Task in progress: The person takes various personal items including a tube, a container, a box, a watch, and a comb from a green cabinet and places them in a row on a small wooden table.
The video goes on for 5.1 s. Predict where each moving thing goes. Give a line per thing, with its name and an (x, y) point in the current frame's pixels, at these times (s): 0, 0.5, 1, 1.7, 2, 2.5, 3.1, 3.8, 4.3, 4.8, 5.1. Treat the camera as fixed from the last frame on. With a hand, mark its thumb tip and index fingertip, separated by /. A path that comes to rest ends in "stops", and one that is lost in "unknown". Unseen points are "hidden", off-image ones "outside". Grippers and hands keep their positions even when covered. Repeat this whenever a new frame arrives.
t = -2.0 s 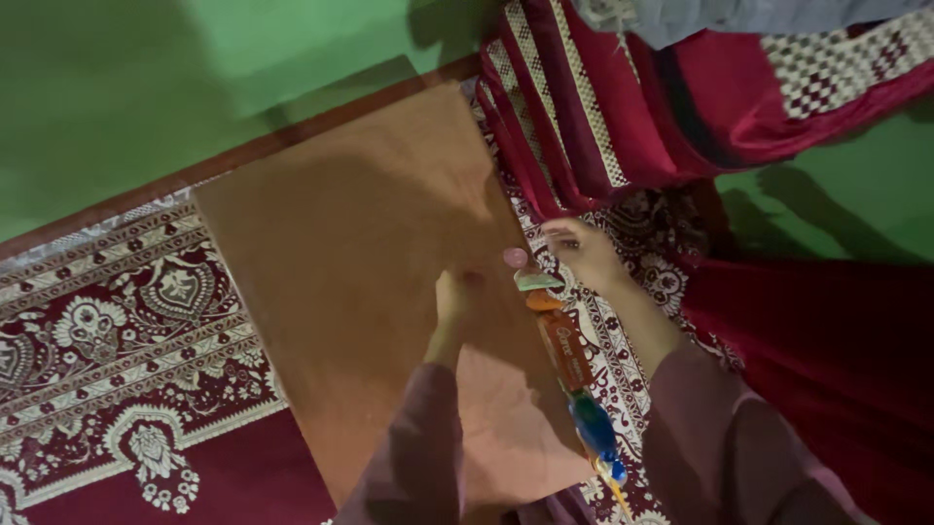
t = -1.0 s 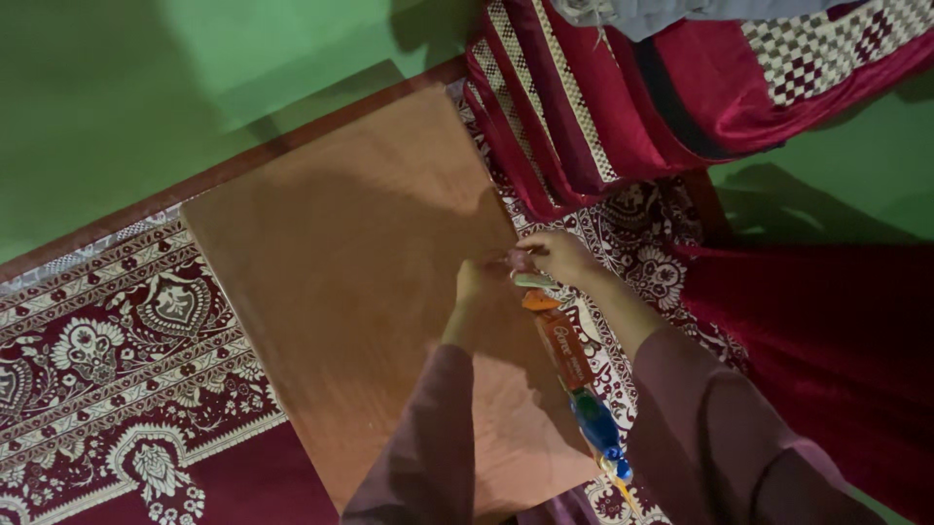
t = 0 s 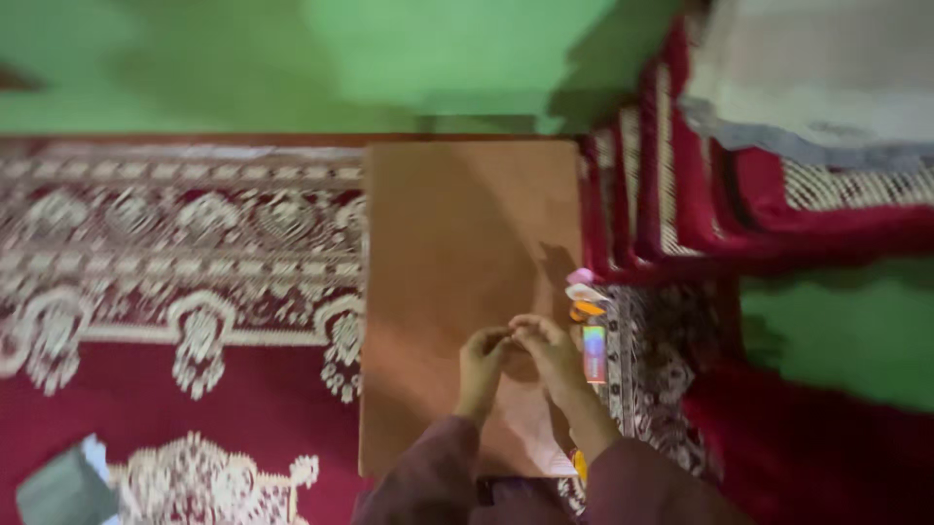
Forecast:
left hand: (506, 342)/(507, 334) (279, 497)/(276, 481) outside outside outside unknown
right hand: (523, 331)/(515, 327) (286, 474)/(279, 469) outside outside outside unknown

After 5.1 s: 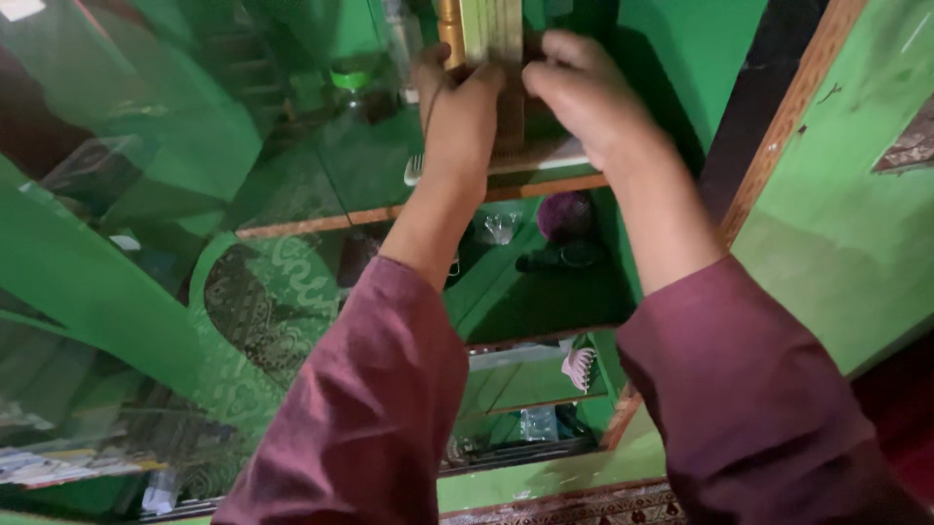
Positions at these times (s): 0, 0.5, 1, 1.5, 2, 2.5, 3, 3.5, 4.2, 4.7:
gold cosmetic box: (495, 58) (494, 34) (506, 29) (544, 34) (571, 88) (564, 146) (544, 165) (515, 133) (700, 295) (722, 328)
left hand: (489, 62)/(457, 43) (497, 84)/(479, 53) (543, 92)/(510, 59) (562, 139)/(450, 25) (569, 152)/(537, 80) (592, 214)/(533, 94) (579, 176)/(577, 127) (599, 183)/(581, 118) (708, 376)/(739, 295) (707, 393)/(757, 316)
right hand: (526, 78)/(509, 58) (531, 91)/(508, 77) (552, 53)/(518, 43) (569, 109)/(566, 30) (555, 150)/(630, 75) (612, 220)/(603, 116) (614, 199)/(633, 154) (581, 235)/(620, 177) (715, 410)/(784, 332) (733, 437)/(800, 358)

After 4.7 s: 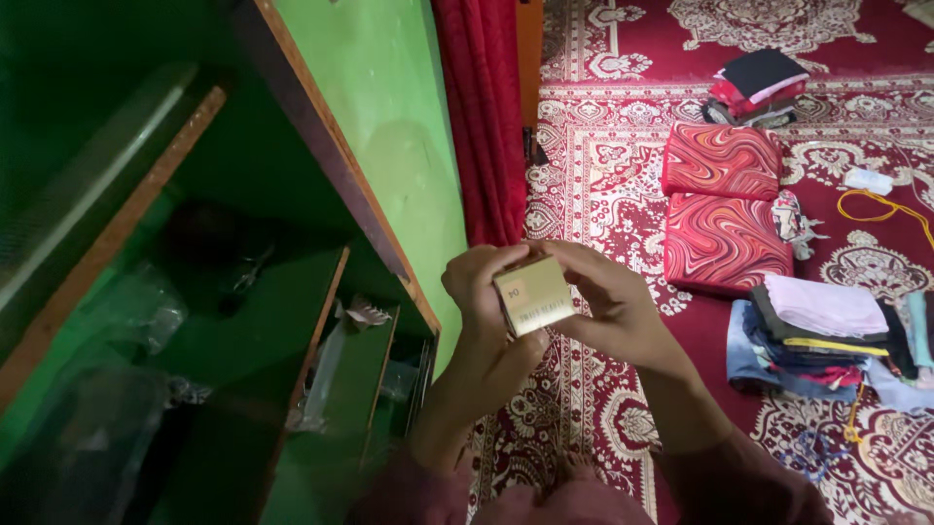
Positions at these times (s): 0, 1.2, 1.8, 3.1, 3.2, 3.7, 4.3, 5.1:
gold cosmetic box: (533, 296) (527, 293) (631, 318) outside outside outside hidden hidden
left hand: (537, 326)/(515, 252) (521, 323)/(509, 263) (609, 339)/(614, 291) outside outside outside unknown
right hand: (558, 325)/(545, 249) (553, 314)/(542, 247) (625, 359)/(666, 296) outside outside outside unknown

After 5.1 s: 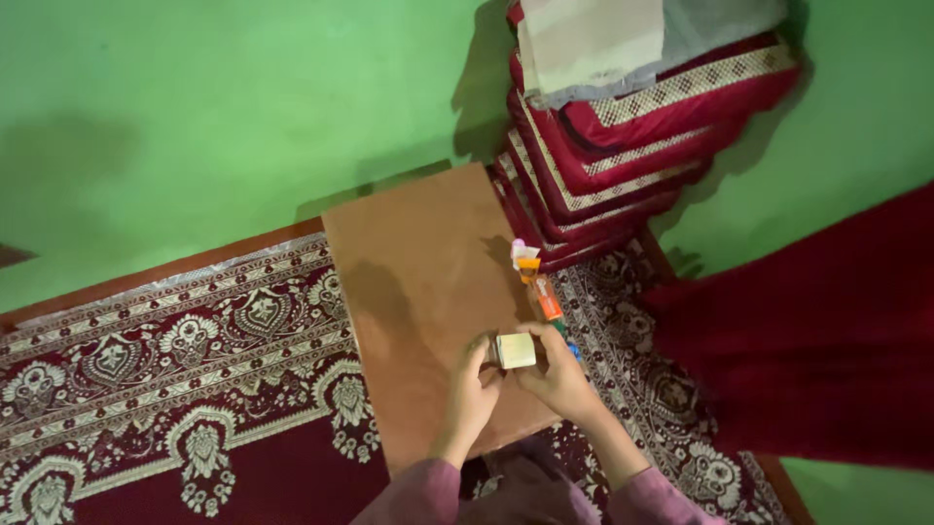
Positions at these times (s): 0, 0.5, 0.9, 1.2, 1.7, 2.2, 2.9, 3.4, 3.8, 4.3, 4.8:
gold cosmetic box: (515, 350) (535, 268) (543, 228) (541, 234) (538, 246) (536, 252) (544, 249) stops
left hand: (498, 372)/(490, 335) (525, 290)/(515, 259) (535, 242)/(527, 219) (527, 251)/(527, 230) (526, 265)/(523, 248) (515, 254)/(522, 263) (526, 261)/(526, 255) (527, 264)/(525, 249) (538, 250)/(532, 244) (537, 248)/(531, 239) (538, 244)/(532, 236)
right hand: (519, 373)/(521, 330) (545, 279)/(537, 244) (553, 234)/(548, 204) (551, 236)/(545, 211) (544, 241)/(540, 218) (544, 247)/(538, 222) (548, 235)/(547, 220) stops

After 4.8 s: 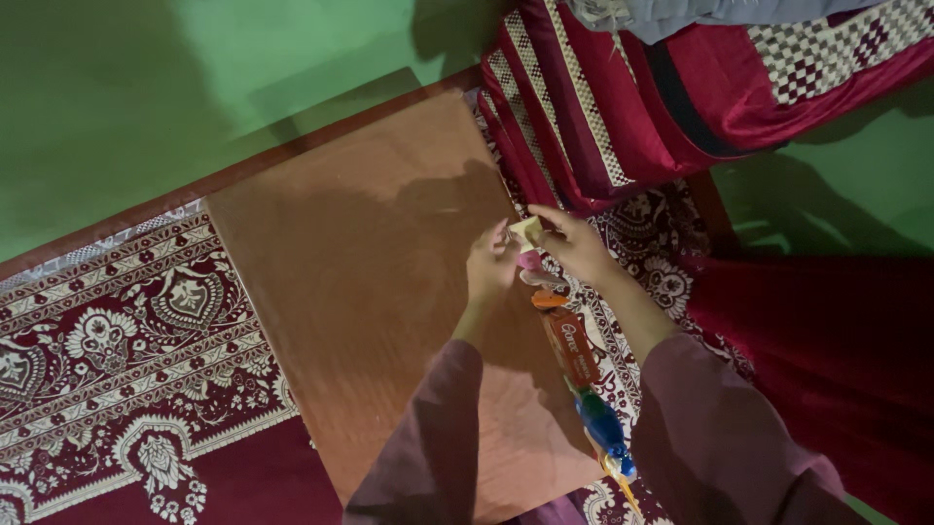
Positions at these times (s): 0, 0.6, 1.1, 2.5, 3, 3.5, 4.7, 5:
gold cosmetic box: (525, 233) (472, 223) (472, 223) hidden hidden hidden hidden hidden
left hand: (516, 241)/(504, 219) (453, 296)/(450, 282) outside outside unknown
right hand: (534, 234)/(530, 209) (540, 280)/(534, 251) outside outside unknown

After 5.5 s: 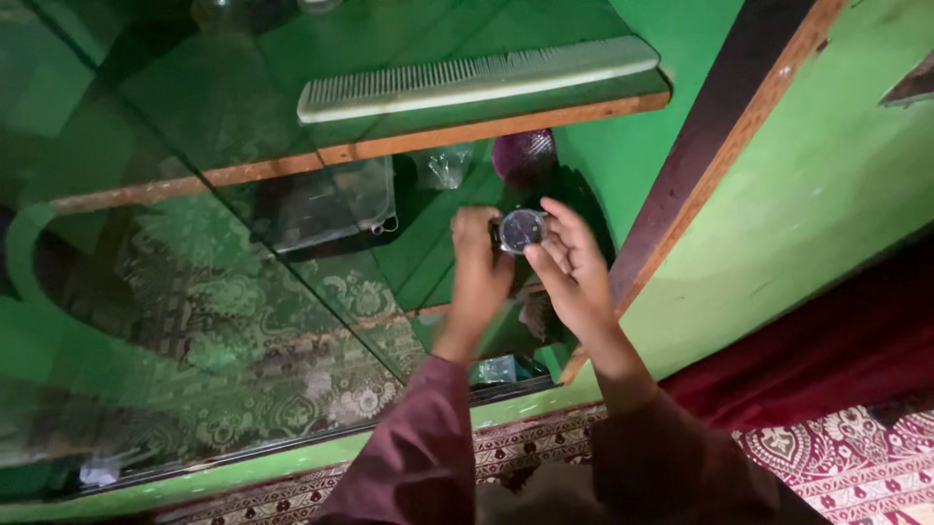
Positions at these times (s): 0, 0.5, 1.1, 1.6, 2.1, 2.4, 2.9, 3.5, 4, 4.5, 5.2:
silver metal wristwatch: (520, 230) (535, 210) (522, 229) (494, 242) (483, 248) (471, 251) (479, 243) (485, 224) (504, 278) (435, 422) outside
black wristwatch: hidden hidden (537, 180) (537, 180) (551, 186) (548, 190) (553, 187) (552, 183) (540, 209) (540, 209) hidden
left hand: (503, 244)/(498, 213) (486, 227)/(469, 196) (493, 249)/(483, 201) (502, 265)/(507, 251) (483, 255)/(476, 239) (469, 261)/(457, 243) (482, 246)/(478, 240) (488, 232)/(483, 228) (494, 274)/(505, 282) (426, 409)/(420, 390) outside
right hand: (530, 251)/(545, 202) (558, 217)/(567, 183) (548, 228)/(551, 206) (524, 254)/(536, 239) (531, 237)/(526, 192) (523, 252)/(520, 230) (542, 238)/(547, 191) (532, 244)/(533, 198) (524, 279)/(532, 231) (466, 371)/(470, 348) outside

